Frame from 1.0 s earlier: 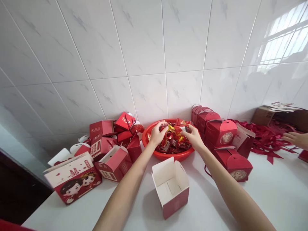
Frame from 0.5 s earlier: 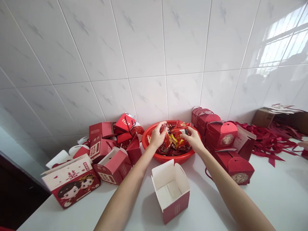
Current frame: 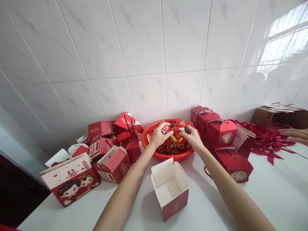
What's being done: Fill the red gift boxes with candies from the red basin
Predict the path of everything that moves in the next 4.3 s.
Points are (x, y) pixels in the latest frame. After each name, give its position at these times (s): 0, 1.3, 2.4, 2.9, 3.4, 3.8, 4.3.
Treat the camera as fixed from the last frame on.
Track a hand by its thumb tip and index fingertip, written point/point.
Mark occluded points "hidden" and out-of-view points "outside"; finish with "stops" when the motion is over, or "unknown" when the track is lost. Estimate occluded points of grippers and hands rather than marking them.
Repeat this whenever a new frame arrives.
left hand: (171, 132)/(171, 126) (163, 131)/(165, 122) (168, 139)/(174, 139) (170, 146)/(167, 149) (171, 142)/(168, 146) (168, 144)/(167, 143) (175, 143)/(173, 137)
right hand: (179, 133)/(179, 129) (181, 132)/(181, 128) (184, 130)/(185, 127) stops

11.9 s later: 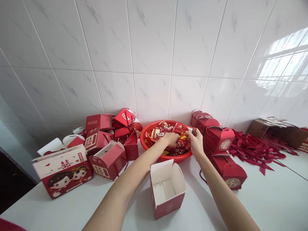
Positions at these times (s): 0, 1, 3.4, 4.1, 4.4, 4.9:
left hand: (174, 147)/(176, 144) (177, 149)/(184, 148) (177, 122)/(172, 126) (172, 141)/(174, 141) (173, 144)/(175, 143) (170, 125)/(168, 129)
right hand: (186, 131)/(188, 131) (191, 129)/(195, 132) (185, 130)/(186, 130) stops

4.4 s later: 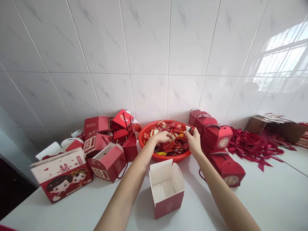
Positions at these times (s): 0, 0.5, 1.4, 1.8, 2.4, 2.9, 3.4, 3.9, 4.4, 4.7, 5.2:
left hand: (172, 143)/(174, 142) (169, 125)/(167, 129) (175, 147)/(179, 147) (181, 154)/(182, 153) (175, 135)/(175, 136) (175, 124)/(173, 127) (174, 125)/(171, 125) (170, 127)/(171, 122) (176, 140)/(177, 138) (175, 130)/(176, 127) (174, 124)/(175, 123)

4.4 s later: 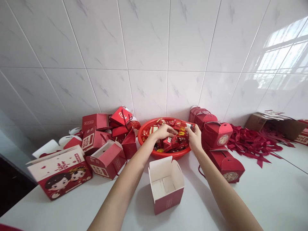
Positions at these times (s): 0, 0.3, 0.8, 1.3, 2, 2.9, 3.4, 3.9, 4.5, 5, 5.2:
red gift box with white interior: (166, 185) (166, 185) (166, 185) (166, 185) (166, 185) (167, 186) (169, 178) (168, 182) stops
bunch of red and yellow candy packets: (184, 130) (183, 130) (182, 129) (182, 130) (182, 130) (182, 131) (181, 131) (164, 164) (163, 180) stops
red and white candy packets: (168, 139) (167, 135) (167, 133) (165, 133) (164, 131) (160, 186) (160, 186) (160, 186) hidden hidden hidden
left hand: (175, 138)/(176, 136) (174, 127)/(175, 124) (174, 122)/(174, 120) (174, 119)/(170, 123) (170, 118)/(169, 116) (165, 160)/(164, 163) (160, 159)/(164, 161) (155, 171)/(157, 163) (150, 178)/(163, 160) (152, 178)/(162, 164) (155, 179)/(156, 171)
right hand: (186, 127)/(187, 127) (185, 127)/(187, 127) (184, 127)/(185, 125) (184, 127)/(185, 126) (183, 128)/(185, 127) (184, 129)/(186, 128) (182, 127)/(183, 127) (162, 156)/(160, 149) (172, 163)/(165, 163) (177, 185)/(183, 173) (177, 190)/(181, 172)

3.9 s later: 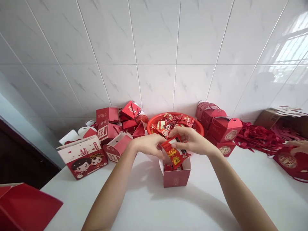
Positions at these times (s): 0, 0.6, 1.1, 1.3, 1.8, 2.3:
bunch of red and yellow candy packets: (174, 153) (173, 168) (173, 168) (173, 168) hidden hidden
left hand: (165, 159)/(166, 153) (161, 165)/(172, 150) (163, 165)/(171, 154) (166, 166)/(166, 159) (167, 171)/(169, 164) (173, 170)/(172, 159)
right hand: (172, 146)/(170, 140) (181, 153)/(175, 152) (186, 172)/(191, 163) (186, 176)/(189, 161) (186, 161)/(188, 154) (187, 178)/(184, 169)

